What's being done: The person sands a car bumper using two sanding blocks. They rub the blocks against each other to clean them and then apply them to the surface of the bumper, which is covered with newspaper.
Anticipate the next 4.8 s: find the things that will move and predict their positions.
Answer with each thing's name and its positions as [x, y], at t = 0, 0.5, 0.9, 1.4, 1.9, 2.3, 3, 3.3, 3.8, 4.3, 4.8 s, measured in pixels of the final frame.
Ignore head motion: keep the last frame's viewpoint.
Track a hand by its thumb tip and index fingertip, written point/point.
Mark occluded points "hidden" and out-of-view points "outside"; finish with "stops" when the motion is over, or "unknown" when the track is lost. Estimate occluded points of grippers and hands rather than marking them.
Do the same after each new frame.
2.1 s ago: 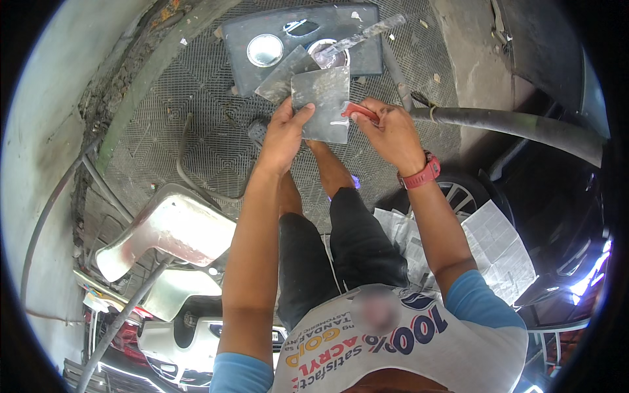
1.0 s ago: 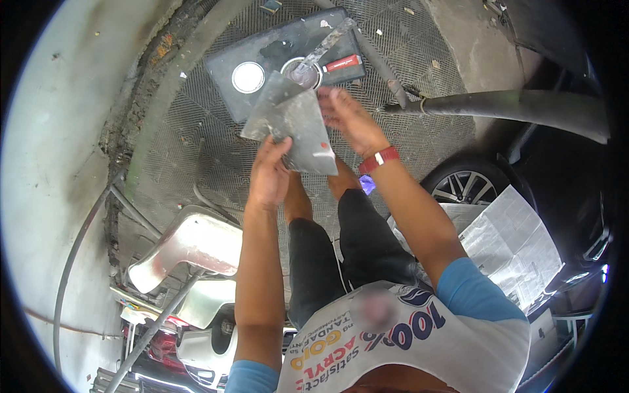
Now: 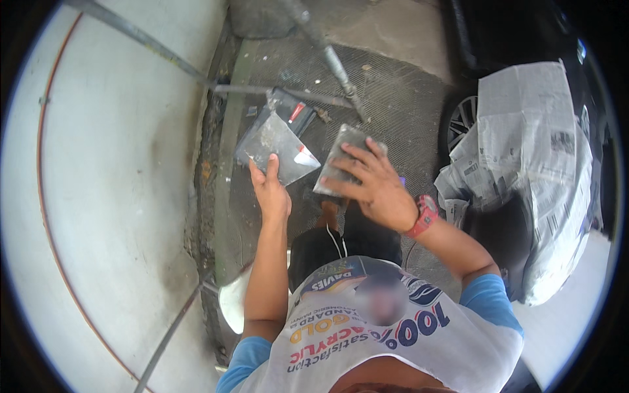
square metal putty scraper: [278, 149] [380, 174] [411, 218] [362, 205] [262, 170] [255, 159] [264, 135] [265, 133] [266, 133] stops
square metal putty scraper: [346, 162] [413, 214] [452, 243] [412, 208] [251, 157] [239, 154] [248, 130] [249, 126] [251, 123] stops
long metal stirring stick: [271, 102] [271, 102] [271, 102] [271, 102] [271, 102] [278, 118] [296, 115] [298, 117] [303, 114] [293, 107] [293, 108]
left hand: [276, 154]/[267, 141] [372, 182]/[363, 157] [405, 226]/[399, 206] [355, 210]/[356, 195] [255, 173]/[257, 166] [246, 160]/[249, 159] [261, 135]/[260, 134] [261, 133]/[263, 131] [261, 132]/[264, 131] stops
right hand: [354, 195]/[326, 182] [419, 230]/[416, 207] [443, 261]/[432, 250] [407, 215]/[408, 197] [273, 153]/[276, 151] [279, 112]/[287, 111] [317, 98]/[318, 103] [319, 100]/[322, 105] [321, 97]/[323, 103] [307, 89]/[309, 95] [305, 92]/[308, 97]

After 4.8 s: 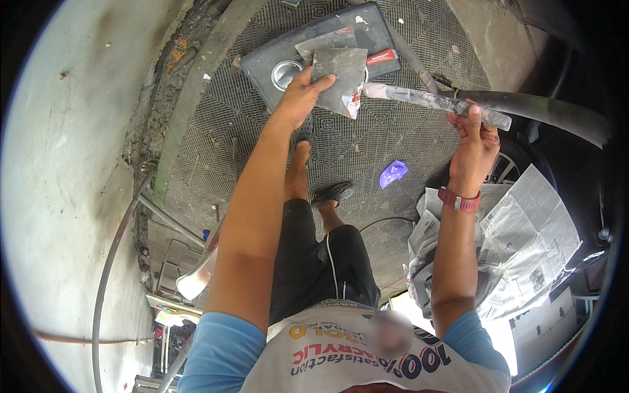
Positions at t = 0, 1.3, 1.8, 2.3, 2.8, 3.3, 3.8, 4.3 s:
square metal putty scraper: [339, 81] [311, 123] [431, 250] [458, 315] [458, 334] [460, 334] [429, 344] [381, 353]
square metal putty scraper: [325, 41] [308, 70] [477, 261] [437, 349] [434, 353] [435, 356] [403, 360] [359, 355]
long metal stirring stick: [437, 102] [390, 74] [390, 74] [390, 74] [390, 74] hidden hidden hidden
left hand: [334, 76]/[332, 69] [300, 127]/[306, 109] [426, 260]/[432, 231] [453, 324]/[463, 308] [457, 338]/[466, 329] [459, 337]/[465, 329] [433, 347]/[438, 339] [385, 357]/[386, 348]
right hand: [476, 108]/[465, 107] [387, 87]/[382, 87] [467, 274]/[484, 261] [421, 351]/[434, 355] [423, 353]/[440, 352] [418, 357]/[440, 360] [403, 364]/[410, 355] [359, 357]/[363, 353]

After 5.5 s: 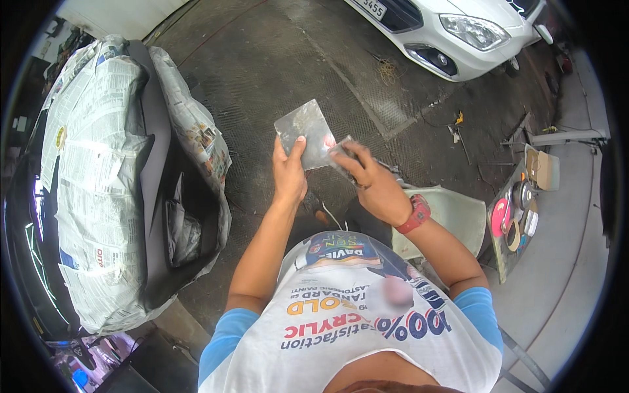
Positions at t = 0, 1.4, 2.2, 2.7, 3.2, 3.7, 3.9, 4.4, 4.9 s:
square metal putty scraper: [307, 134] [318, 83] [307, 91] [332, 97] [301, 107] [308, 98] [314, 93] [319, 93] [296, 106]
square metal putty scraper: [347, 160] [362, 83] [374, 94] [367, 72] [362, 97] [352, 66] [353, 72] [349, 66] [358, 80]
left hand: [302, 139]/[298, 125] [316, 87]/[303, 86] [308, 96]/[283, 98] [335, 95]/[315, 93] [305, 108]/[285, 108] [313, 100]/[293, 101] [314, 97]/[290, 99] [318, 95]/[299, 92] [298, 108]/[276, 109]
right hand: [365, 175]/[342, 153] [363, 73]/[347, 70] [376, 83]/[351, 80] [373, 70]/[364, 62] [384, 103]/[364, 107] [371, 75]/[345, 76] [372, 86]/[347, 87] [365, 76]/[341, 66] [381, 92]/[359, 102]

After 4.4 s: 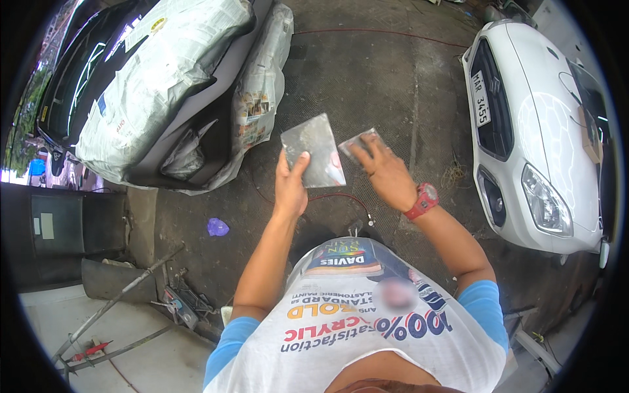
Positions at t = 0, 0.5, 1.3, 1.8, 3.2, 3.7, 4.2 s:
square metal putty scraper: [313, 152] [289, 148] [296, 143] [328, 170] [327, 167] [313, 161] [298, 150]
square metal putty scraper: [362, 148] [348, 167] [352, 191] [383, 150] [374, 167] [369, 170] [366, 203]
left hand: [306, 153]/[302, 139] [285, 152]/[276, 138] [289, 148]/[282, 134] [319, 167]/[322, 152] [313, 162]/[321, 152] [299, 161]/[304, 153] [287, 154]/[289, 141]
right hand: [371, 166]/[351, 143] [362, 191]/[327, 185] [355, 184]/[347, 163] [387, 160]/[380, 144] [378, 161]/[368, 151] [383, 164]/[374, 152] [370, 195]/[363, 179]

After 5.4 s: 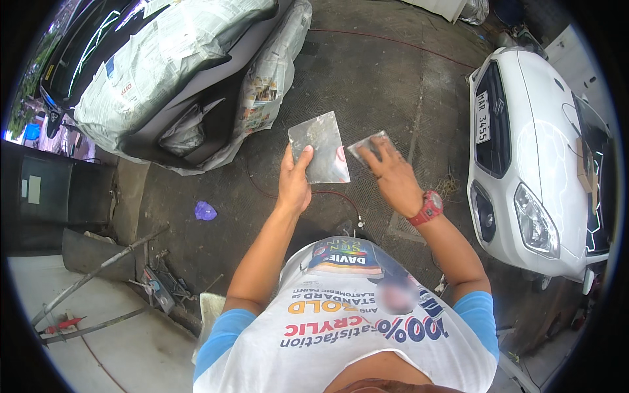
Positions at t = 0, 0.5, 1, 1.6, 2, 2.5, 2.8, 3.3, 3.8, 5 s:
square metal putty scraper: [320, 148] [306, 143] [252, 133] [203, 130] [209, 150] [186, 134] [187, 127] [195, 132] [185, 124] [187, 132]
square metal putty scraper: [371, 150] [361, 153] [289, 147] [231, 135] [237, 129] [210, 131] [197, 130] [223, 103] [195, 128] [193, 150]
left hand: [309, 145]/[309, 133] [298, 141]/[298, 131] [243, 134]/[245, 125] [194, 131]/[199, 122] [194, 139]/[207, 129] [180, 136]/[185, 129] [180, 132]/[185, 125] [187, 131]/[191, 123] [178, 129]/[182, 121] [179, 137]/[184, 129]
right hand: [380, 168]/[359, 142] [369, 171]/[347, 147] [308, 171]/[270, 160] [228, 145]/[225, 126] [230, 120]/[239, 107] [223, 143]/[197, 143] [215, 143]/[190, 135] [237, 119]/[214, 109] [212, 143]/[187, 135] [214, 154]/[181, 150]

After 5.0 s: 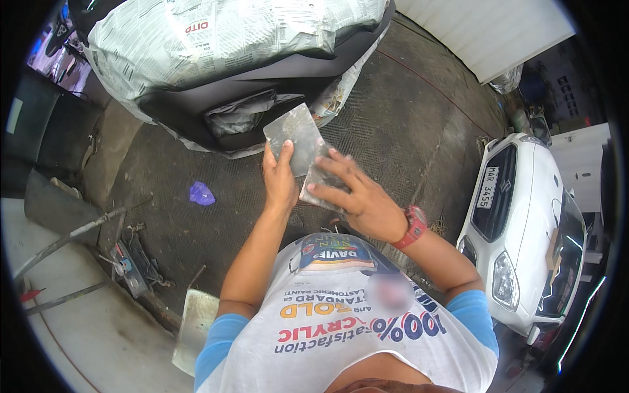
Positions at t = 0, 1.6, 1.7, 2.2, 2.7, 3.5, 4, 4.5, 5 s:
square metal putty scraper: [296, 139] [298, 143] [300, 143] [319, 163] [301, 136] [314, 141] [314, 127] [307, 86] [301, 77]
square metal putty scraper: [327, 180] [325, 172] [333, 161] [364, 142] [332, 155] [355, 141] [357, 139] [372, 87] [359, 81]
left hand: [286, 142]/[286, 131] [288, 147]/[283, 134] [293, 146]/[289, 132] [308, 153]/[304, 139] [296, 140]/[291, 126] [308, 140]/[300, 127] [307, 124]/[301, 114] [301, 84]/[290, 80] [301, 78]/[284, 74]
right hand: [350, 193]/[317, 176] [345, 197]/[316, 180] [349, 189]/[324, 168] [372, 169]/[348, 146] [347, 184]/[324, 161] [358, 166]/[334, 146] [354, 164]/[343, 135] [387, 92]/[372, 83] [357, 100]/[345, 88]

